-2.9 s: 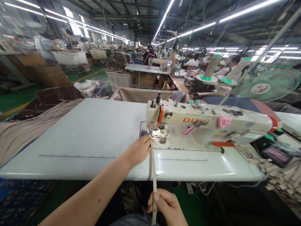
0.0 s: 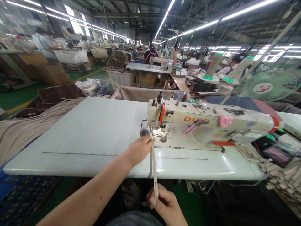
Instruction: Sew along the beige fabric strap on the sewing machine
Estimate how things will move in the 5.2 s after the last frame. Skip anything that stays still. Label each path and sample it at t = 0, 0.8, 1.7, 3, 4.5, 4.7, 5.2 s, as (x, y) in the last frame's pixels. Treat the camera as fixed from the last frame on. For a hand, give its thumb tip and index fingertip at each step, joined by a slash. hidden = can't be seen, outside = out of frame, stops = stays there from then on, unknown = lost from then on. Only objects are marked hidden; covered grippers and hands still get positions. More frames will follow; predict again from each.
right hand: (150, 197)/(151, 210) (154, 187)/(149, 196) (154, 188)/(150, 200) (154, 184)/(150, 187) (153, 189)/(149, 201) (152, 191)/(149, 203) (152, 185)/(149, 188)

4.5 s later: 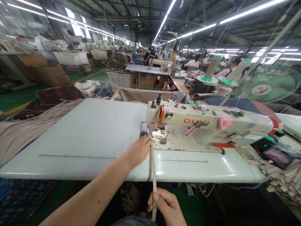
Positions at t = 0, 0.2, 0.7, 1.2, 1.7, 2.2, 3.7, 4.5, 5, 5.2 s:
right hand: (153, 192)/(149, 205) (151, 195)/(149, 207) (152, 189)/(148, 191) (151, 190)/(147, 192) (153, 189)/(147, 207) (154, 193)/(147, 212) (154, 186)/(148, 192) (155, 191)/(150, 211) (152, 199)/(147, 212) (150, 202)/(149, 213)

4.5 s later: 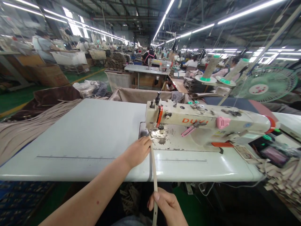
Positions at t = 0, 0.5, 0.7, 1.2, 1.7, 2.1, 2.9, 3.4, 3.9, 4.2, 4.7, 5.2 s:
right hand: (154, 191)/(149, 211) (151, 199)/(147, 212) (149, 202)/(148, 214) (152, 189)/(147, 192) (153, 192)/(148, 204) (152, 192)/(148, 207) (151, 198)/(147, 211) (155, 188)/(150, 185) (153, 192)/(147, 200) (153, 191)/(148, 202) (153, 192)/(149, 206) (152, 193)/(148, 207)

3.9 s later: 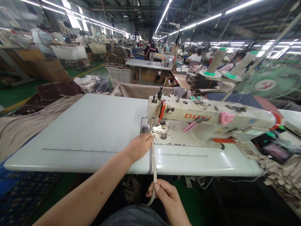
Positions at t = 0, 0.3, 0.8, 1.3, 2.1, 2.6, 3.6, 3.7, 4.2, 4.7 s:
right hand: (154, 184)/(149, 191) (155, 183)/(150, 194) (154, 184)/(150, 197) (154, 185)/(150, 198) (153, 184)/(148, 192) (153, 184)/(148, 196) (153, 183)/(149, 197) (152, 184)/(148, 198) (151, 189)/(150, 199) (153, 184)/(148, 192)

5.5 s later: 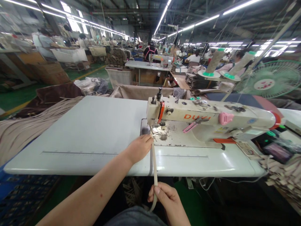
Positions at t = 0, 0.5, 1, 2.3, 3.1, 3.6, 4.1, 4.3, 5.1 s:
right hand: (155, 185)/(150, 196) (154, 186)/(149, 199) (152, 192)/(151, 200) (156, 182)/(151, 189) (154, 187)/(150, 200) (151, 185)/(150, 187) (154, 182)/(150, 191) (153, 182)/(149, 193) (152, 186)/(149, 198)

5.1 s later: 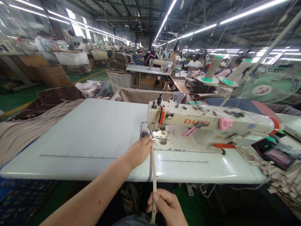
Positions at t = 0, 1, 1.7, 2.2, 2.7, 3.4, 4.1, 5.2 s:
right hand: (152, 193)/(148, 206) (152, 188)/(152, 194) (151, 185)/(150, 183) (155, 185)/(150, 205) (153, 194)/(150, 216) (155, 189)/(150, 192) (154, 197)/(150, 209) (153, 203)/(149, 217)

